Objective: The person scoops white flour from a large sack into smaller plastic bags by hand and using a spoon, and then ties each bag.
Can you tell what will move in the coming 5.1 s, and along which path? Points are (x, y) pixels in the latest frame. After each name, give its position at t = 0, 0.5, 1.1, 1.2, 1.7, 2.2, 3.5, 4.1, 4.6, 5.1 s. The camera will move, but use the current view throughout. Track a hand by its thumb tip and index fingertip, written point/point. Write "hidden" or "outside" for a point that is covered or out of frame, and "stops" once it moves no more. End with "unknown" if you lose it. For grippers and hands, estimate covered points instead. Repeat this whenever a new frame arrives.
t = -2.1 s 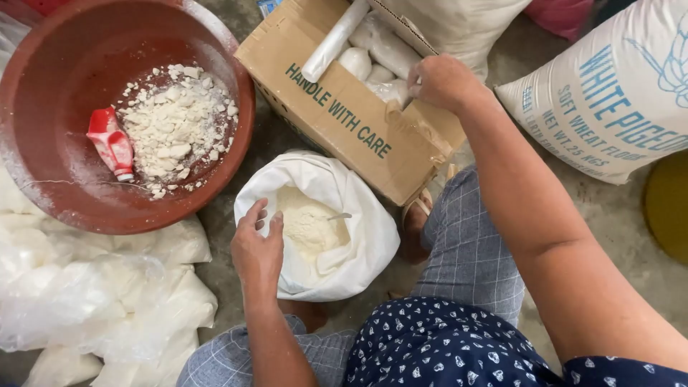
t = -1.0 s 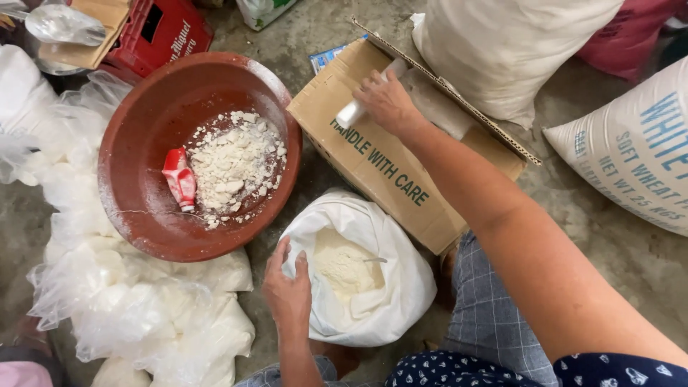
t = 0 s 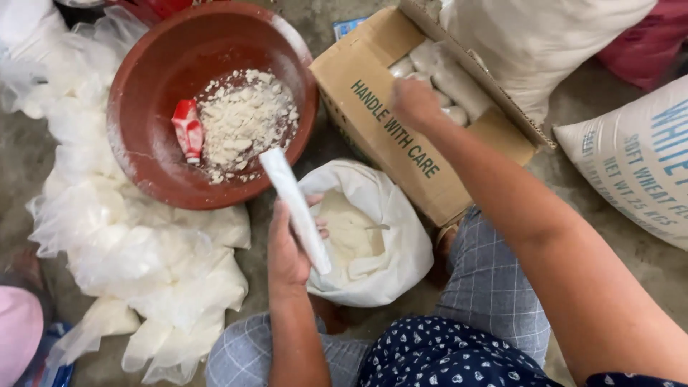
roll of clear plastic bags: (296, 211) (285, 206) (282, 208) (283, 207) (283, 203) (290, 206) (318, 231) (303, 242) (299, 241) (283, 247)
empty clear plastic bag: hidden hidden hidden hidden hidden hidden hidden (333, 228) (324, 223) (320, 216)
left hand: (279, 202)/(289, 186) (264, 202)/(287, 187) (263, 205)/(283, 189) (262, 203)/(284, 187) (272, 202)/(281, 183) (307, 210)/(276, 181) (313, 222)/(306, 209) (295, 220)/(293, 208) (310, 225)/(297, 206) (284, 231)/(278, 217)
right hand: (398, 99)/(399, 97) (441, 76)/(447, 62) (445, 41)/(432, 47) (439, 42)/(427, 49) (431, 64)/(423, 45) (318, 180)/(309, 168) (333, 210)/(330, 211) (338, 196)/(340, 196) (336, 185)/(312, 205) (341, 182)/(340, 179)

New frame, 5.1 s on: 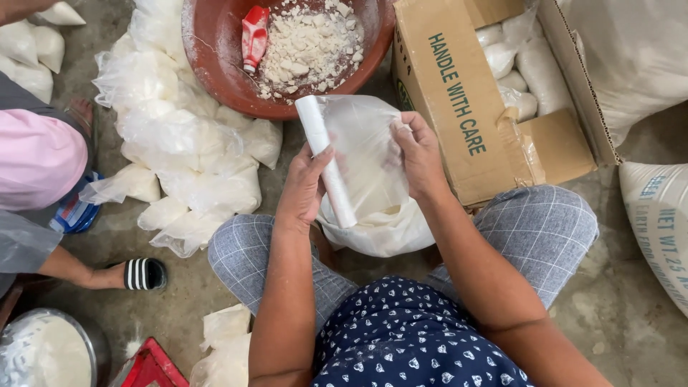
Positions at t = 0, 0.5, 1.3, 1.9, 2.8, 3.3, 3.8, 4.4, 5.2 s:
roll of clear plastic bags: (326, 161) (322, 161) (316, 160) (304, 155) (301, 155) (336, 161) (300, 148) (299, 150) (324, 157)
empty clear plastic bag: (365, 151) (390, 149) (379, 166) (378, 151) (384, 147) (390, 162) (383, 149) (378, 147) (396, 155)
left hand: (330, 150)/(328, 139) (317, 157)/(322, 131) (326, 168)/(322, 141) (305, 150)/(308, 135) (312, 137)/(308, 127) (351, 167)/(353, 132) (298, 124)/(308, 121) (305, 130)/(307, 120) (324, 140)/(328, 128)
right hand: (397, 125)/(397, 123) (461, 98)/(462, 97) (415, 150)/(413, 145) (428, 110)/(428, 112) (459, 104)/(453, 102) (381, 157)/(362, 67) (427, 111)/(421, 114) (431, 131)/(432, 132) (440, 115)/(437, 125)

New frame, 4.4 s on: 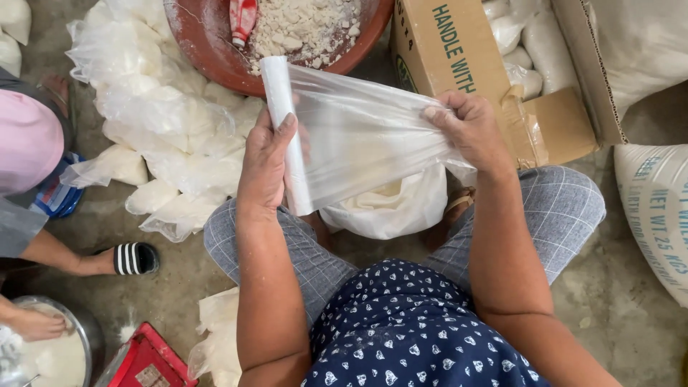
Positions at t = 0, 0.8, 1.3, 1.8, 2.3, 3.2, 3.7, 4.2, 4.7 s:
roll of clear plastic bags: (287, 135) (314, 142) (316, 141) (330, 145) (321, 141) (324, 123) (303, 133) (314, 130) (337, 133)
empty clear plastic bag: (371, 131) (393, 140) (394, 146) (401, 148) (395, 154) (422, 123) (504, 77) (509, 77) (564, 82)
left hand: (292, 114)/(295, 103) (313, 124)/(317, 111) (329, 128)/(330, 123) (344, 132)/(346, 129) (328, 114)/(332, 125) (326, 92)/(341, 98) (283, 111)/(313, 108) (299, 110)/(325, 104) (322, 114)/(347, 112)
right hand: (426, 113)/(426, 114) (436, 96)/(432, 107) (423, 117)/(423, 120) (425, 109)/(419, 112) (426, 131)/(426, 133) (449, 98)/(446, 114) (532, 63)/(537, 58) (518, 75)/(549, 57) (491, 56)/(489, 45)

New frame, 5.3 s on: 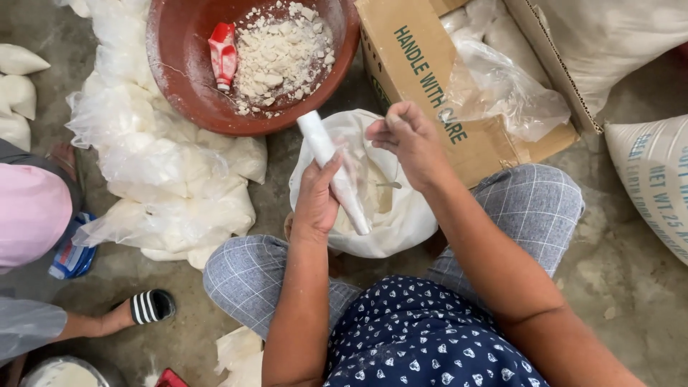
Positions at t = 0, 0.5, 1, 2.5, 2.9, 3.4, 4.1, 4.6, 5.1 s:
roll of clear plastic bags: (334, 172) (340, 170) (309, 183) (276, 171) (292, 173) (308, 170) (312, 171) (325, 166) (319, 169)
empty clear plastic bag: hidden hidden (358, 143) (410, 113) (460, 67) (464, 71) (488, 73) stops
empty clear plastic bag: hidden hidden hidden hidden hidden hidden hidden (359, 143) (374, 150)
left hand: (338, 154)/(339, 144) (322, 146)/(336, 136) (313, 162)/(313, 156) (282, 144)/(287, 153) (288, 145)/(297, 150) (290, 143)/(314, 138) (297, 144)/(317, 136) (331, 152)/(333, 146) (329, 159)/(329, 156)
right hand: (391, 116)/(390, 116) (351, 150)/(352, 150) (423, 100)/(431, 103) (456, 92)/(451, 99) (491, 50)/(505, 44) (504, 39)/(523, 48) (514, 36)/(523, 33) (373, 126)/(373, 120) (418, 90)/(407, 102)

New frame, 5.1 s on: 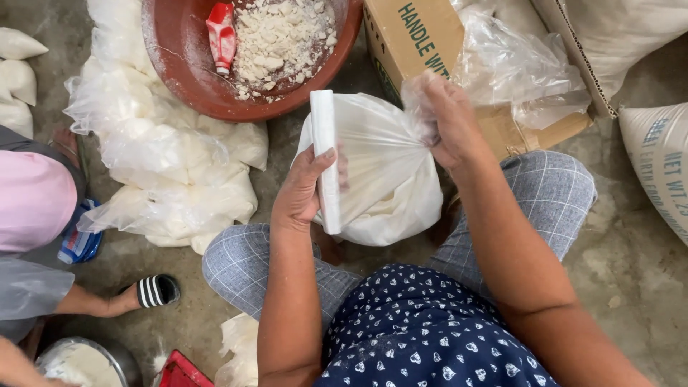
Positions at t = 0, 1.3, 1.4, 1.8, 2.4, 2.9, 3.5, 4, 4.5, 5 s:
roll of clear plastic bags: (327, 161) (295, 153) (302, 153) (304, 154) (322, 153) (333, 154) (299, 164) (296, 160) (293, 149) (311, 142)
empty clear plastic bag: (385, 145) (407, 121) (421, 100) (510, 50) (499, 69) stops
empty clear plastic bag: hidden hidden hidden hidden hidden (341, 122) (356, 138) (345, 153) (338, 141) (352, 123)
left hand: (337, 151)/(337, 147) (285, 125)/(304, 141) (291, 125)/(313, 141) (292, 124)/(312, 134) (293, 122)/(330, 128) (330, 129)/(335, 124) (318, 155)/(314, 150) (298, 140)/(309, 143) (286, 128)/(296, 121) (300, 119)/(310, 107)
right hand: (432, 78)/(420, 91) (452, 84)/(443, 80) (461, 71)/(454, 75) (545, 41)/(554, 34) (496, 44)/(535, 5) (352, 124)/(353, 123) (436, 75)/(433, 77) (393, 131)/(384, 137) (382, 99)/(383, 103) (412, 66)/(409, 81)

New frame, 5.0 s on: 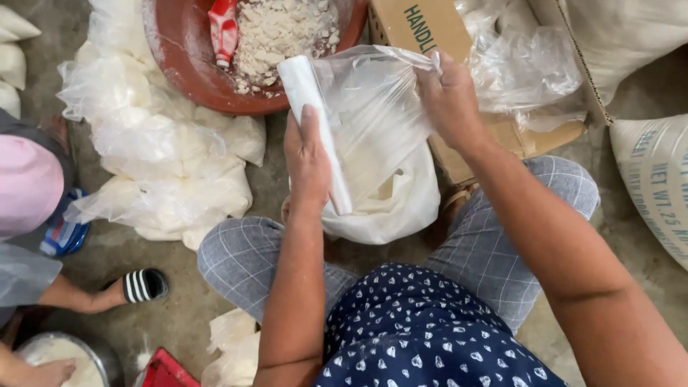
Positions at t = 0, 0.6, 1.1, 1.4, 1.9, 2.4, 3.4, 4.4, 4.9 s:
roll of clear plastic bags: (316, 135) (272, 143) (296, 142) (300, 143) (334, 134) (339, 148) (297, 145) (308, 140) (330, 127)
empty clear plastic bag: (376, 113) (437, 75) (488, 65) (515, 53) (515, 53) (515, 53) (515, 53) hidden hidden
empty clear plastic bag: hidden hidden hidden hidden hidden (353, 107) (360, 128) (498, 60) (498, 60)
left hand: (307, 111)/(315, 100) (252, 123)/(277, 118) (272, 121)/(298, 117) (277, 120)/(303, 115) (319, 113)/(333, 108) (338, 129)/(335, 121) (293, 115)/(308, 125) (281, 116)/(311, 105) (309, 108)/(331, 98)
right hand: (420, 63)/(416, 78) (473, 51)/(466, 56) (497, 56)/(519, 66) (544, 38)/(552, 40) (379, 98)/(376, 101) (370, 111)/(370, 112) (401, 103)/(406, 114) (532, 49)/(551, 53) (546, 42)/(552, 38)

